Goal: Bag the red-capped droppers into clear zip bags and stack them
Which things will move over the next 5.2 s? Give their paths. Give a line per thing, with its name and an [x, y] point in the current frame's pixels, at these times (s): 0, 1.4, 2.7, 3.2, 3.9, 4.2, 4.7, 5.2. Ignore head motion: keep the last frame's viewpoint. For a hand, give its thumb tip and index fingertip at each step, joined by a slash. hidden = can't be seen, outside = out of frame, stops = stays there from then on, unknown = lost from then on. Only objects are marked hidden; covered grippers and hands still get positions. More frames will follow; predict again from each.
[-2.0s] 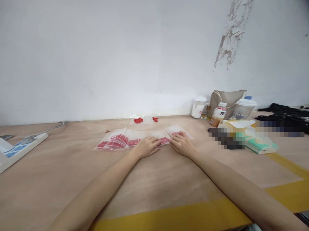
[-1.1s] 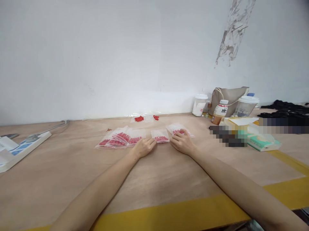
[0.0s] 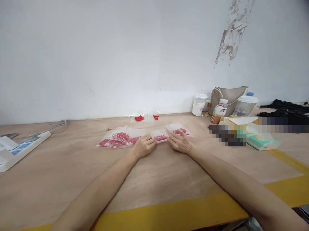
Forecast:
clear zip bag of red-capped droppers: [159, 135] [159, 135] [179, 130] stops
clear zip bag of red-capped droppers: [135, 137] [135, 137] [143, 139] [153, 137] [155, 137] stops
left hand: [156, 142]/[155, 144] [156, 142]/[156, 142] [145, 148]/[144, 141] [155, 146]/[156, 137] [152, 143]/[152, 144] [156, 143]/[157, 143] [155, 143]/[154, 145] [149, 141]/[150, 141]
right hand: [169, 139]/[169, 141] [168, 139]/[167, 141] [188, 134]/[187, 130] [165, 143]/[165, 143] [165, 141]/[166, 143] [163, 141]/[164, 144] [162, 142]/[161, 145] [168, 139]/[164, 140]

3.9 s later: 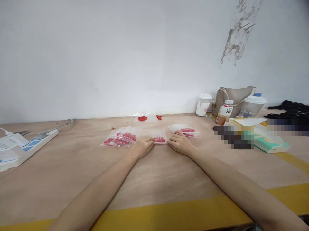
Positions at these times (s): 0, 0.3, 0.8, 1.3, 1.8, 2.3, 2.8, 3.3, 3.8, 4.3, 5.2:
clear zip bag of red-capped droppers: [159, 137] [158, 136] [158, 137] [159, 136] [160, 137] [161, 137] [160, 137] [162, 137] [165, 133] stops
clear zip bag of red-capped droppers: [128, 134] [128, 134] [128, 134] [128, 134] [128, 134] [128, 134] [128, 134] [128, 134] [128, 133] [135, 133] [151, 137]
left hand: [155, 143]/[155, 144] [160, 143]/[160, 143] [158, 143]/[158, 145] [152, 141]/[153, 141] [155, 144]/[156, 142] [157, 144]/[156, 145] [157, 143]/[157, 146] [154, 143]/[155, 144] [147, 142]/[148, 134] [140, 137]/[143, 137] [146, 145]/[148, 144]
right hand: [169, 141]/[169, 144] [166, 141]/[167, 144] [165, 142]/[165, 145] [172, 139]/[168, 140] [166, 142]/[165, 142] [161, 145]/[161, 144] [163, 142]/[163, 143] [174, 138]/[175, 140] [173, 136]/[172, 138] [173, 139]/[173, 140] [163, 140]/[164, 143]

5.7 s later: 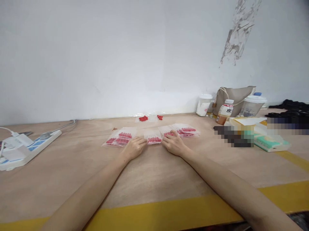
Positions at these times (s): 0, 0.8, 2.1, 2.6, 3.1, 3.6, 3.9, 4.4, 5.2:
clear zip bag of red-capped droppers: [154, 137] [153, 137] [154, 137] [168, 127] [171, 130] stops
clear zip bag of red-capped droppers: [126, 133] [126, 133] [126, 133] [126, 134] [131, 133] [142, 133] [149, 134] [152, 140] [155, 140]
left hand: [147, 143]/[148, 144] [153, 144]/[154, 145] [144, 143]/[145, 144] [131, 137]/[132, 136] [138, 147]/[139, 139] [151, 142]/[148, 134] [154, 141]/[155, 135] [152, 147]/[157, 143] [147, 148]/[149, 146]
right hand: [164, 140]/[165, 143] [158, 143]/[159, 145] [163, 140]/[160, 142] [176, 130]/[172, 127] [179, 132]/[178, 132] [164, 143]/[163, 143] [165, 143]/[164, 142] [163, 146]/[159, 145] [165, 143]/[164, 145]

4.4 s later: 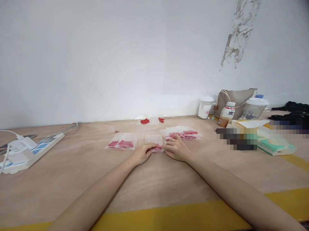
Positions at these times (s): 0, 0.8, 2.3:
left hand: [154, 150]/[158, 146] [149, 151]/[151, 149] [157, 149]/[159, 149]

